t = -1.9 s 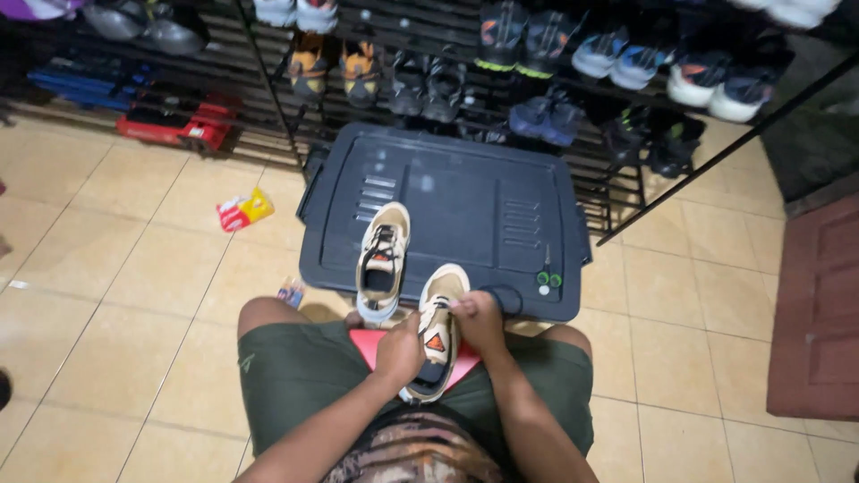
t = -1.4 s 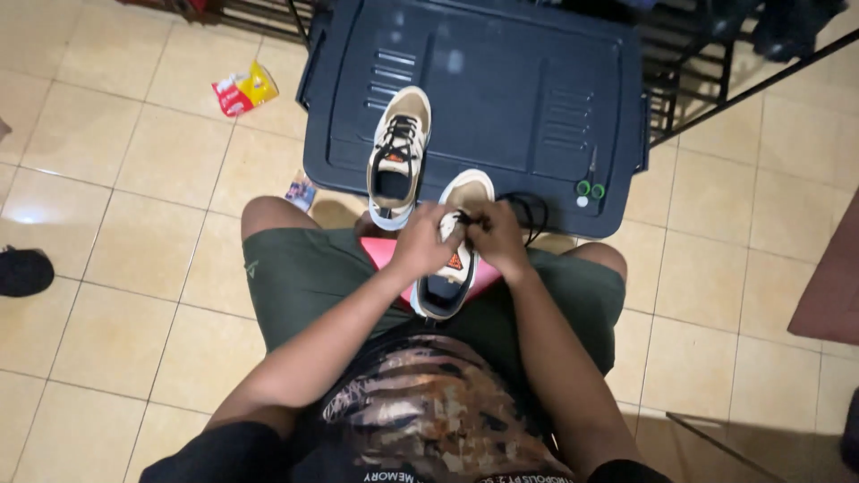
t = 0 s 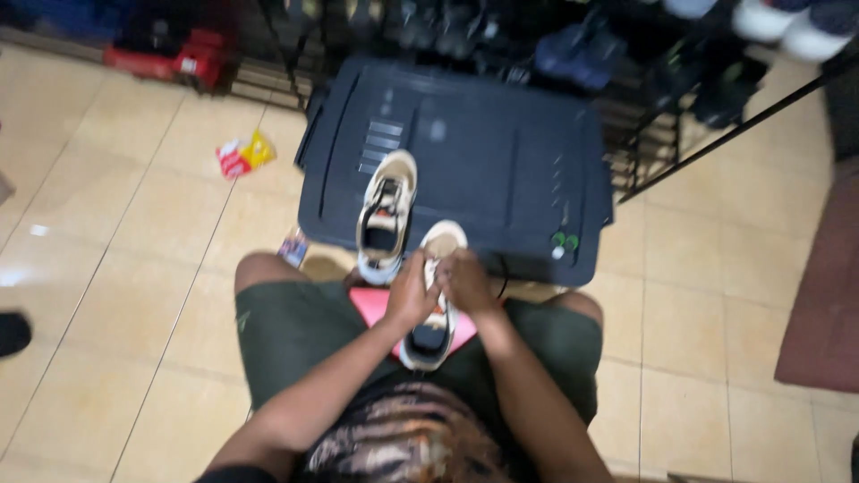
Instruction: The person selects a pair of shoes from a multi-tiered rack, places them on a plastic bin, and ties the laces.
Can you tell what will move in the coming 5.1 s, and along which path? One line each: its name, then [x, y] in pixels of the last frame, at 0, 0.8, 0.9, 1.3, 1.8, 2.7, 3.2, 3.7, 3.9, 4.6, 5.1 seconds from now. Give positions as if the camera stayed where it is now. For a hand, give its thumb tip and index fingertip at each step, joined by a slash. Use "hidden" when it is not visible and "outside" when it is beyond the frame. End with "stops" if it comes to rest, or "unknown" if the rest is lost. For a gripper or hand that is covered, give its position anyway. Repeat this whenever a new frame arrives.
left hand: [442, 277]/[432, 256] [445, 277]/[437, 267] [446, 279]/[438, 268] [445, 280]/[438, 251] [442, 279]/[436, 244] [446, 280]/[439, 258] [443, 281]/[438, 270] [446, 278]/[442, 263] [444, 274]/[439, 261] [455, 278]/[449, 262] [450, 277]/[457, 265]
right hand: [434, 279]/[436, 275] [441, 271]/[442, 276] [465, 264]/[461, 279] [445, 268]/[452, 282] [446, 269]/[447, 276] [473, 255]/[471, 260] [440, 266]/[447, 269] [476, 256]/[483, 245] [438, 266]/[444, 264] [459, 245]/[457, 249] [491, 251]/[502, 241]

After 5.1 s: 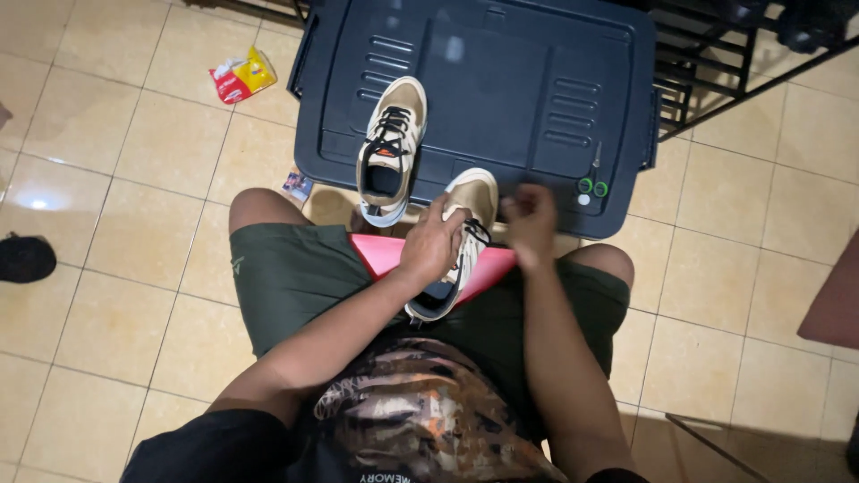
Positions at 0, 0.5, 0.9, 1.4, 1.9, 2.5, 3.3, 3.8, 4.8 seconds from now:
beige and white sneaker: [456, 244] [446, 247] [445, 248] [462, 234] [449, 254] [440, 255] stops
black shoelace: [478, 228] [464, 220] [462, 223] [473, 229] [489, 249] [460, 232] [466, 224] [475, 224] [504, 225]
left hand: [458, 230]/[466, 218] [451, 226]/[449, 209] [445, 237]/[449, 204] [443, 244]/[459, 207] [440, 246]/[458, 211] [438, 247]/[433, 206] stops
right hand: [506, 201]/[520, 190] [456, 226]/[468, 214] [449, 214]/[458, 227] [486, 233]/[506, 246] [555, 249]/[564, 272] [470, 246]/[478, 256] [491, 236]/[494, 215] [501, 229]/[503, 210] [642, 202]/[621, 207]

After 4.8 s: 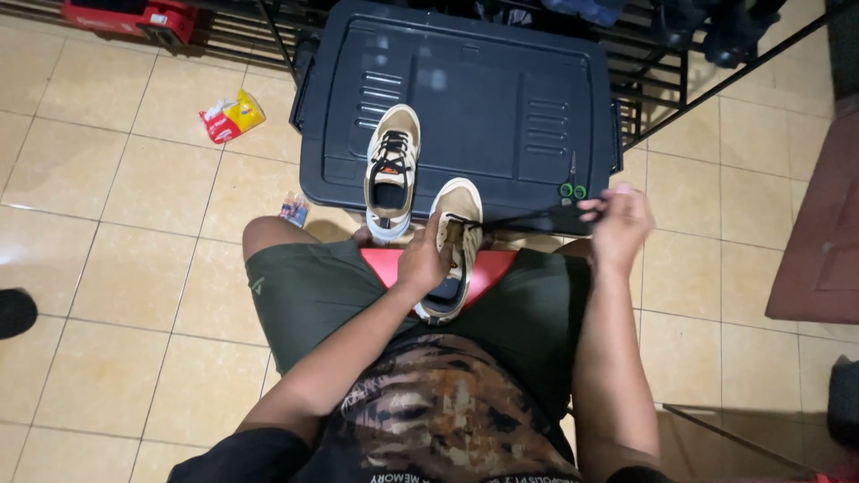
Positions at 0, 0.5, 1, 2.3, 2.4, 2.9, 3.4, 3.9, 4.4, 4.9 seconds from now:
black shoelace: [507, 221] [464, 230] [464, 231] [470, 226] [470, 225] [475, 229] [476, 225] [477, 230] [474, 231] [470, 226]
left hand: [449, 245]/[437, 212] [449, 247]/[452, 220] [445, 265]/[460, 228] [452, 239]/[457, 229] [451, 237]/[458, 235] [459, 237]/[459, 229] [458, 233]/[465, 230] [468, 238]/[467, 242] [471, 229]/[477, 229] [450, 228]/[462, 228]
right hand: [625, 188]/[608, 194] [468, 232]/[465, 230] [475, 233]/[476, 235] [474, 232]/[479, 217] [472, 228]/[476, 214] [479, 235]/[478, 217] [479, 229]/[480, 221] [477, 232]/[483, 233] [476, 233]/[485, 239] [465, 229]/[475, 234]

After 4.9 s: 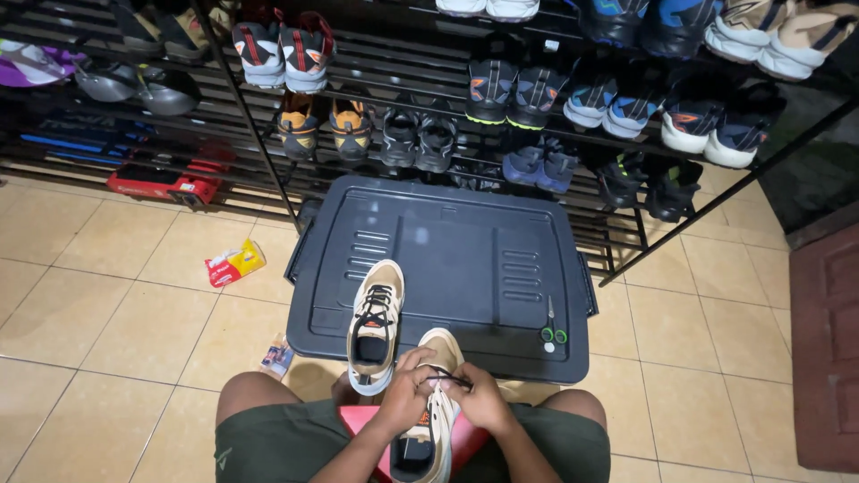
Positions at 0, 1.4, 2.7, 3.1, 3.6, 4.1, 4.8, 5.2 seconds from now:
beige and white sneaker: [428, 407] [434, 397] [449, 402] [438, 401] stops
black shoelace: [450, 380] [414, 374] [498, 341] [435, 350] [442, 354] [468, 353] [460, 341] [468, 335]
left hand: [429, 383]/[441, 383] [230, 379]/[192, 386] [456, 424]/[433, 361] [454, 418]/[430, 364] [451, 419]/[439, 371] [452, 420]/[441, 378] stops
right hand: [445, 383]/[455, 388] [461, 380]/[466, 371] [675, 240]/[669, 253] [447, 368]/[462, 391] [482, 344]/[484, 349] [461, 364]/[465, 359] [488, 337]/[499, 342] [435, 356]/[443, 360]

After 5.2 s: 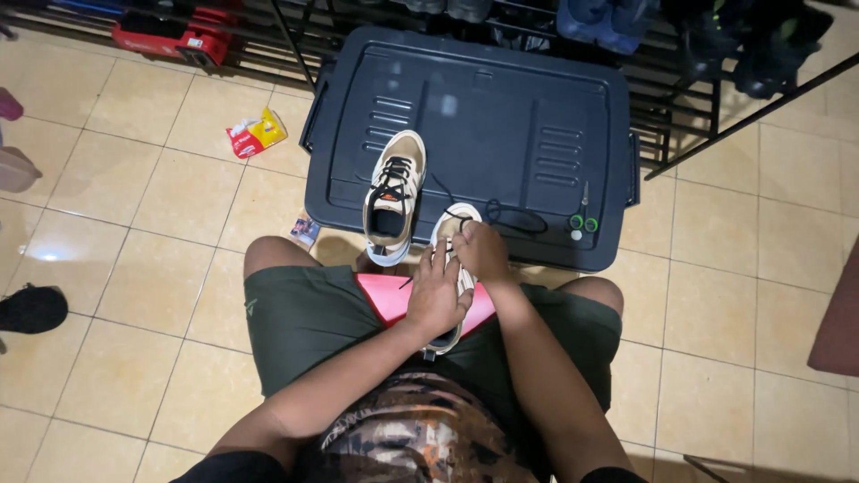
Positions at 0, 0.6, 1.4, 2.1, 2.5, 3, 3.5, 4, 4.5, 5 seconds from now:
beige and white sneaker: [451, 278] [466, 284] [460, 278] [442, 285] [418, 346] stops
black shoelace: [491, 219] [523, 227] [523, 209] [522, 213] [464, 281] [432, 356] [398, 464] [438, 438] [444, 418] [425, 482]
left hand: [470, 295]/[458, 261] [475, 306]/[467, 256] [475, 299]/[466, 261] [469, 294]/[470, 240] [396, 304]/[406, 330] [372, 359]/[373, 378] [316, 406]/[417, 355] [427, 422]/[444, 416] [392, 395]/[411, 378] [425, 456]/[448, 466]
right hand: [455, 237]/[464, 242] [558, 210]/[560, 213] [468, 233]/[473, 235] [465, 275]/[463, 273] [476, 325]/[454, 306] [451, 346]/[436, 339] outside/[374, 466] [458, 461]/[444, 450] [505, 444]/[483, 436] outside/[459, 395]

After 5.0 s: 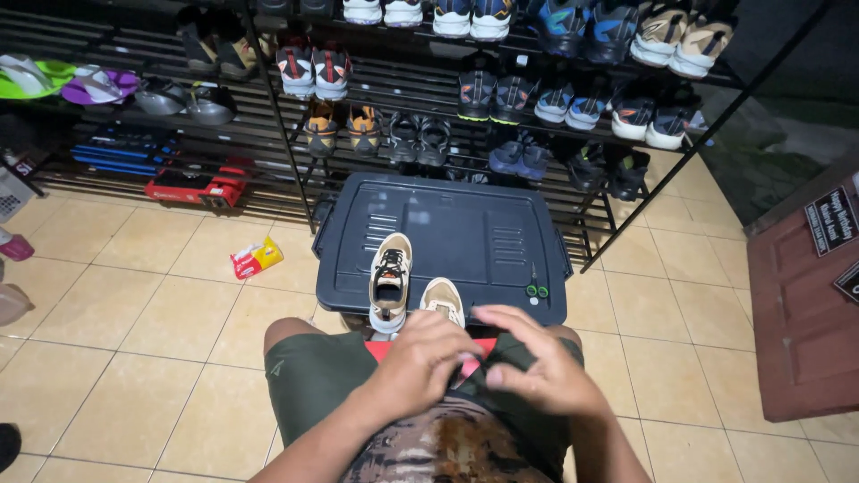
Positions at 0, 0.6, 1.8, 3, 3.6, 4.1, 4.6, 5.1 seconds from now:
black shoelace: [466, 369] [461, 334] [470, 348] [468, 347] [466, 339] [468, 330] [455, 324] [454, 312]
left hand: [463, 351]/[478, 353] [422, 327]/[436, 325] [457, 329]/[450, 335] [457, 351]/[458, 349] [451, 344]/[453, 343] [447, 336]/[454, 334] [446, 322]/[435, 332] [442, 318]/[441, 320]
right hand: [487, 375]/[477, 317] [500, 333]/[480, 321] [484, 371]/[480, 367] [473, 358]/[462, 360] [477, 351]/[470, 356] [464, 354]/[456, 363] [463, 363]/[448, 372] [459, 355]/[454, 361]

